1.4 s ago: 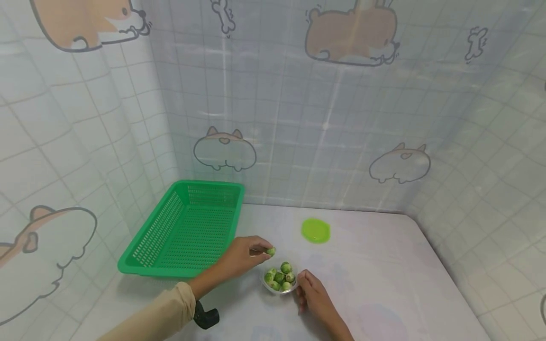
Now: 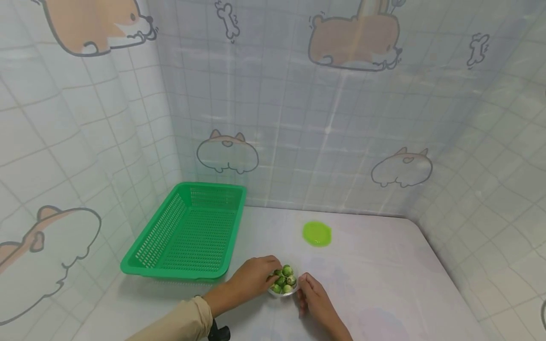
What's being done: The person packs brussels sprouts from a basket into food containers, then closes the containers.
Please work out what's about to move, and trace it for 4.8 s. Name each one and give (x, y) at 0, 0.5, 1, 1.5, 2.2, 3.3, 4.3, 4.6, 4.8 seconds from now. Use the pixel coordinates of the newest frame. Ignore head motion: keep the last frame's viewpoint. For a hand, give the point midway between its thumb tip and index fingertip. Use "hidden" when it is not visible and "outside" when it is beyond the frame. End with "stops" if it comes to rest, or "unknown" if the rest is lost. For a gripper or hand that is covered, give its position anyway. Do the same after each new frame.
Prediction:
round lime-green lid: (317, 233) (317, 233) (317, 233) (317, 233) (317, 233) (313, 233) (286, 267) (281, 274) (280, 274)
left hand: (273, 278) (274, 277) (273, 271) (290, 245) (290, 229) (291, 233) (262, 266) (258, 273) (256, 272)
right hand: (291, 287) (291, 286) (291, 286) (309, 265) (328, 240) (321, 242) (300, 276) (295, 282) (294, 282)

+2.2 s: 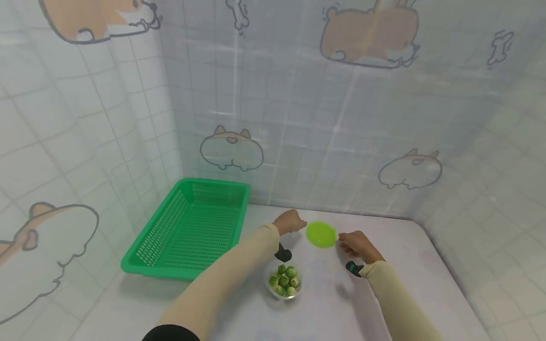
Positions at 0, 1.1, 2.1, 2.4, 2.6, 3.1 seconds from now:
round lime-green lid: (322, 234) (318, 234) (291, 270) (286, 277) stops
left hand: (295, 229) (296, 234) (267, 268) (262, 275) stops
right hand: (333, 242) (326, 243) (305, 280) (300, 285) (299, 286) (296, 285)

